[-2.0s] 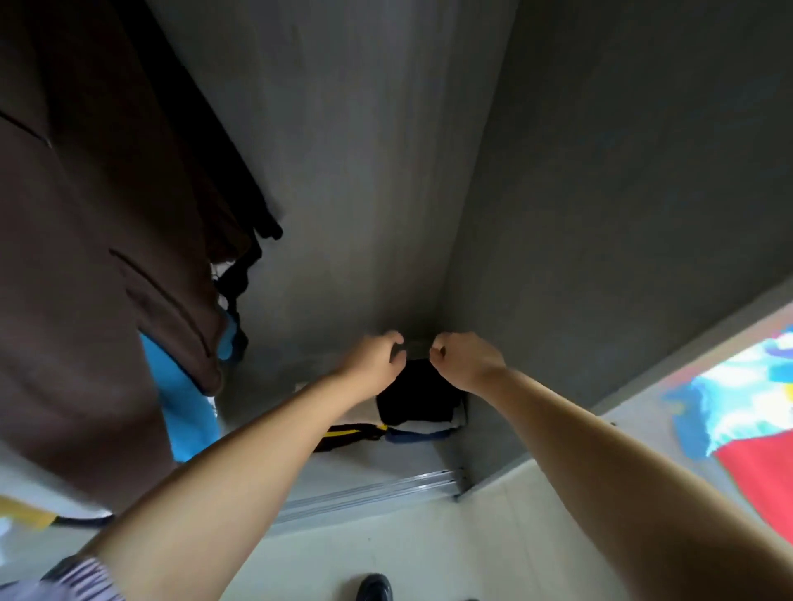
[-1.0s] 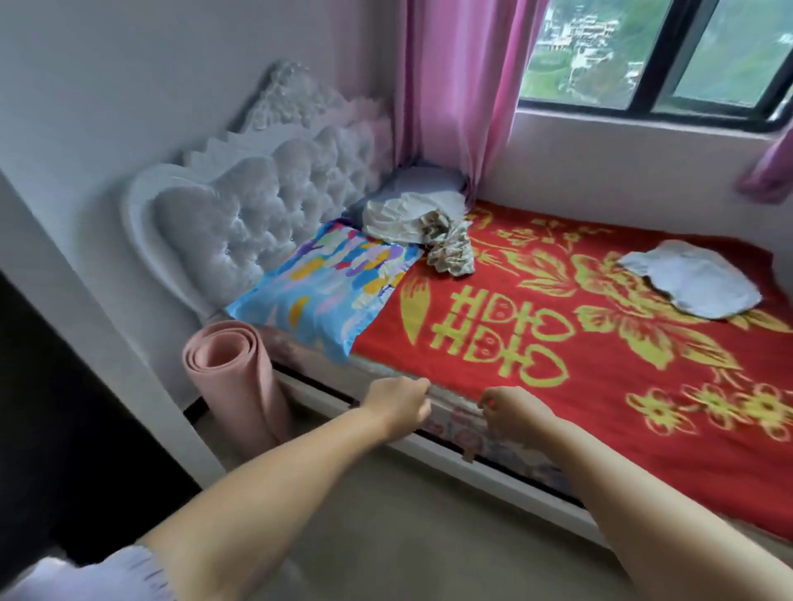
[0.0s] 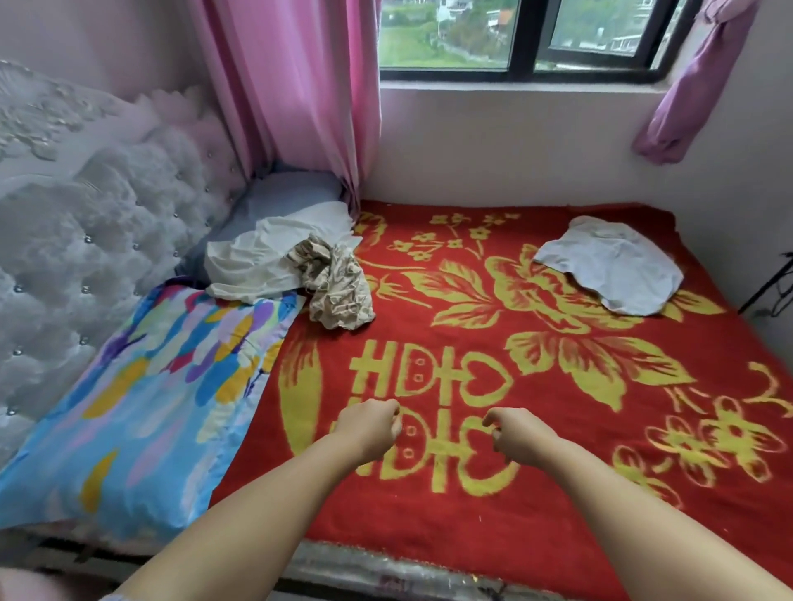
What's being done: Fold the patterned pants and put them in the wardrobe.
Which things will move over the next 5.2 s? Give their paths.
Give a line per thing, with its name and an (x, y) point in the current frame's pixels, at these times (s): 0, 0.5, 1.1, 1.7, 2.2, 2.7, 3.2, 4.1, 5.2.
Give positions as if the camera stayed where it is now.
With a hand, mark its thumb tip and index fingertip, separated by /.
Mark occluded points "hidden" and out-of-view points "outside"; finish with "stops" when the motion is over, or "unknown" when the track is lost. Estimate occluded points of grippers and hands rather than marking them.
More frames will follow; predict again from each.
beige letter-patterned garment: (336, 286) (336, 286) (336, 286) (343, 298) (342, 323) (394, 295) (470, 230) (438, 248) (419, 286)
left hand: (397, 414)/(390, 415) (368, 359)/(366, 360) (344, 335)/(345, 306) (355, 336)/(353, 339) (375, 343)/(373, 351) (408, 200)/(391, 164) (411, 248)/(413, 248) (403, 44)/(407, 57) (437, 166)/(432, 178)
right hand: (498, 426)/(484, 421) (430, 366)/(425, 369) (371, 365)/(372, 355) (374, 360)/(376, 350) (385, 354)/(375, 351) (410, 209)/(402, 210) (489, 61)/(483, 50) (510, 130)/(531, 130) (423, 217)/(434, 148)

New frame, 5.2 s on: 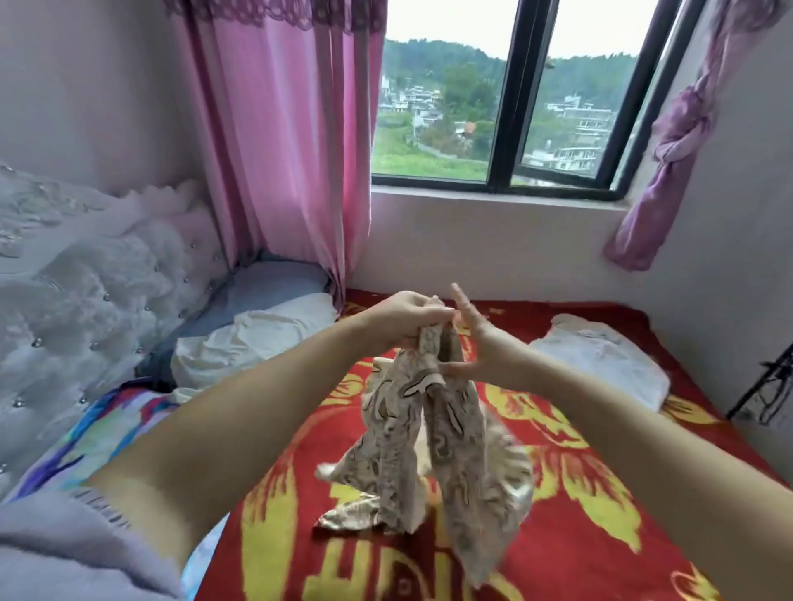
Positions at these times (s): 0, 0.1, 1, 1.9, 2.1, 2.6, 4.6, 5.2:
beige letter-patterned garment: (428, 440) (421, 431) (431, 453) (437, 408) (447, 400) (439, 390) (481, 383) (508, 418)
left hand: (454, 316)/(449, 329) (464, 301)/(459, 318) (443, 289)/(448, 297) (397, 271)/(414, 273) (396, 268)/(388, 280) (405, 234)/(395, 247) (473, 262)/(482, 252) (487, 268)/(492, 267)
right hand: (437, 370)/(448, 291) (437, 339)/(437, 329) (446, 310)/(453, 307) (492, 291)/(484, 285) (501, 271)/(518, 280) (500, 235)/(510, 240) (497, 435)/(485, 412) (591, 380)/(578, 390)

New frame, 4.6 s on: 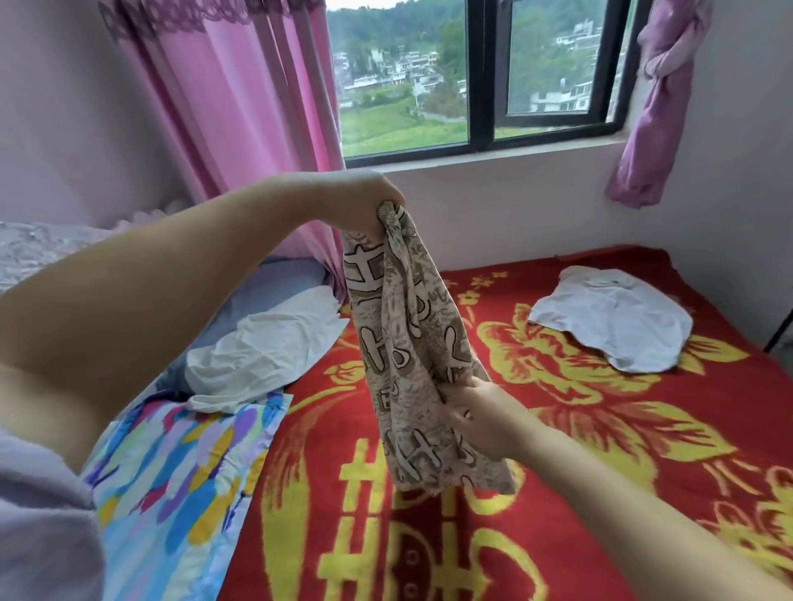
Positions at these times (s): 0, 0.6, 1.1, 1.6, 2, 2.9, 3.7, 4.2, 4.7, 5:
beige letter-patterned garment: (411, 359) (450, 389) (550, 236) (427, 440) (410, 486) (417, 495) (412, 485) (402, 505) (438, 484) (438, 485)
left hand: (381, 237)/(394, 224) (404, 240)/(408, 238) (445, 103)/(431, 101) (307, 463)/(314, 464) (268, 586)/(294, 549) outside (314, 546)/(312, 523) (319, 513)/(319, 525) (382, 504)/(381, 485) (373, 541)/(377, 541)
right hand: (434, 409)/(429, 387) (541, 337)/(531, 349) (619, 209)/(648, 185) (434, 534)/(417, 511) (406, 588)/(402, 583) (464, 573)/(457, 573) outside/(376, 569) outside/(357, 589) (431, 556)/(430, 565) (447, 567)/(445, 581)

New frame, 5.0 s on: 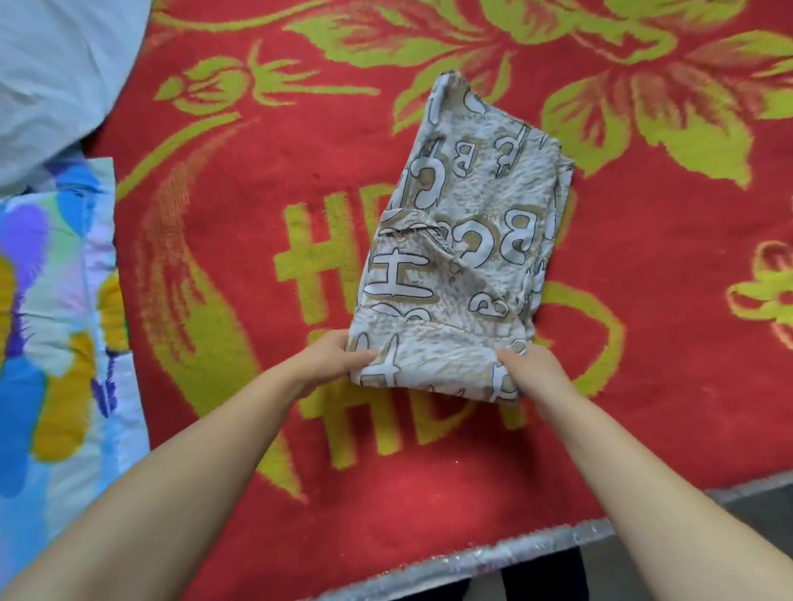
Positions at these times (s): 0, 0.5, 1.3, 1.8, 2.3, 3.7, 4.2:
beige letter-patterned garment: (458, 248) (470, 297) (476, 308) (471, 307) (471, 300) (476, 314) (462, 246)
left hand: (375, 354)/(381, 351) (423, 471)/(426, 405) (413, 288)/(411, 309) (397, 311)/(392, 328) (408, 401)/(437, 345) (450, 381)/(450, 303) (395, 285)/(419, 222)
right hand: (495, 351)/(493, 366) (516, 493)/(497, 420) (545, 298)/(555, 306) (533, 320)/(540, 328) (513, 388)/(478, 338) (509, 377)/(487, 314) (526, 260)/(466, 212)

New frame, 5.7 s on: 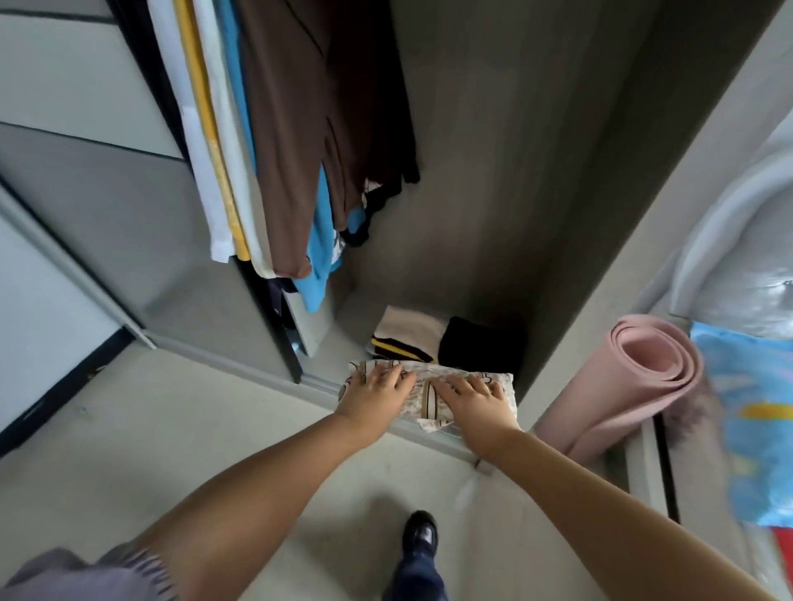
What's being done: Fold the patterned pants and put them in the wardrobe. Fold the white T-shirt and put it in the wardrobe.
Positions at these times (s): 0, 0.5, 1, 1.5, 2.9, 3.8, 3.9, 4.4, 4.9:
beige letter-patterned garment: (428, 392) (415, 324) (418, 318) (416, 336) (353, 251) hidden hidden hidden hidden
left hand: (378, 396)/(408, 365) (374, 332)/(393, 317) (400, 314)/(414, 302) (400, 343)/(412, 326) (429, 191)/(416, 200) outside outside outside outside
right hand: (462, 415)/(435, 369) (428, 328)/(419, 303) (434, 330)/(420, 307) (413, 341)/(416, 329) (461, 205)/(466, 231) outside outside outside outside

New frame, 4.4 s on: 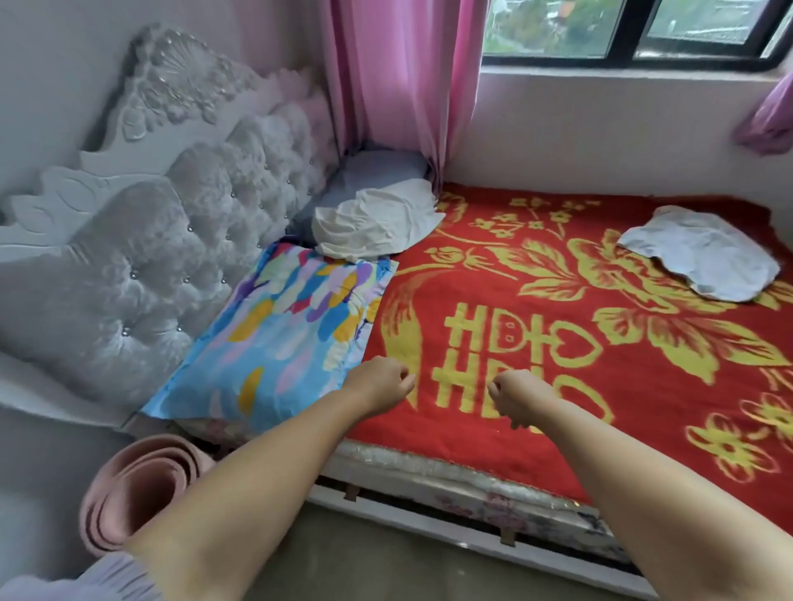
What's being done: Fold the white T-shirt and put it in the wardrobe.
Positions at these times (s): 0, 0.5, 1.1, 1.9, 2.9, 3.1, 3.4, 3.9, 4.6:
white T-shirt: (375, 221) (375, 221) (375, 221) (354, 255) (394, 276) (423, 267) (471, 265) (561, 252) (535, 266)
left hand: (412, 374)/(395, 389) (375, 327)/(373, 336) (360, 303)/(365, 296) (352, 264)/(353, 262) (380, 201)/(381, 210) (392, 199)/(405, 214) (452, 200)/(463, 207) (513, 125)/(553, 143) (541, 117)/(545, 123)
right hand: (494, 382)/(505, 410) (449, 339)/(453, 352) (400, 313)/(402, 312) (397, 326)/(398, 320) (403, 210)/(401, 216) (432, 152)/(427, 160) (518, 102)/(510, 123) (647, 106)/(632, 110) (650, 105)/(640, 114)

